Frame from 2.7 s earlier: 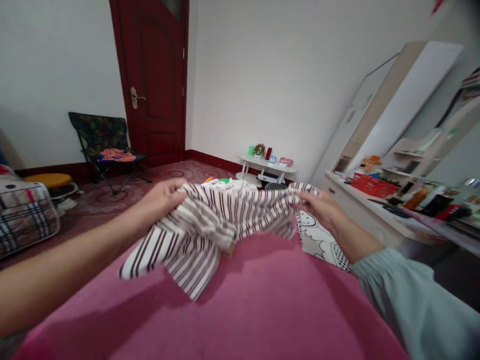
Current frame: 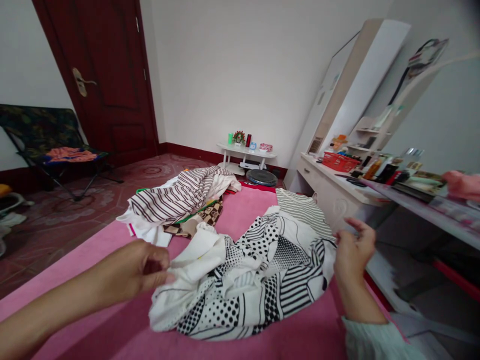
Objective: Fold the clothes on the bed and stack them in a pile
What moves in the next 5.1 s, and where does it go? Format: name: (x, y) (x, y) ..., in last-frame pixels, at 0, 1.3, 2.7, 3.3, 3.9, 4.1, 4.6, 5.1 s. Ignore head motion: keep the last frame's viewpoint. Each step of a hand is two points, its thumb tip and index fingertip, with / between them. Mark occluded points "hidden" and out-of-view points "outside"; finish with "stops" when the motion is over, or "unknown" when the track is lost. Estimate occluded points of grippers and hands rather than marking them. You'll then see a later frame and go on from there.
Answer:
white shirt with black dotted pattern: (251, 275) (248, 260) (235, 286) (184, 178) (190, 189) stops
green-striped white shirt: (301, 209) (301, 209) (301, 209) (285, 210) (286, 202) (256, 239) (254, 273) (244, 277)
left hand: (174, 281)/(158, 288) (216, 279)/(229, 271) (169, 334)/(203, 301) (188, 202)/(189, 192) (187, 203)/(188, 193) (189, 201)/(192, 191) (236, 305)/(244, 277) (185, 260)/(174, 259)
right hand: (337, 228)/(346, 219) (288, 291)/(283, 275) (279, 263)/(274, 264) (281, 194)/(288, 192) (293, 208)/(298, 212) (238, 298)/(242, 300) (281, 252)/(279, 248) (338, 226)/(340, 229)

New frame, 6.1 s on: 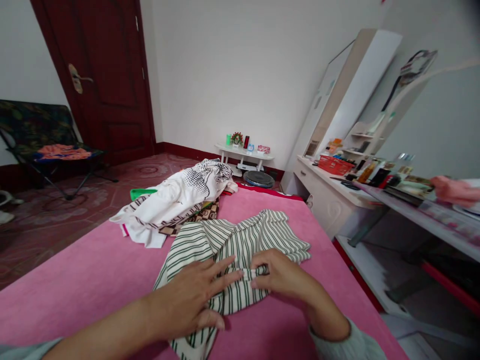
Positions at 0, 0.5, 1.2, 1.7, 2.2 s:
green-striped white shirt: (233, 258) (270, 275) (269, 284) (257, 270) (244, 287)
left hand: (225, 327)/(242, 273) (154, 302)/(149, 314) (230, 355)/(238, 357) (169, 229)/(180, 232) (182, 298)/(197, 289)
right hand: (255, 285)/(258, 279) (378, 221)/(382, 225) (295, 232)/(300, 237) (339, 216)/(350, 209) (284, 248)/(287, 244)

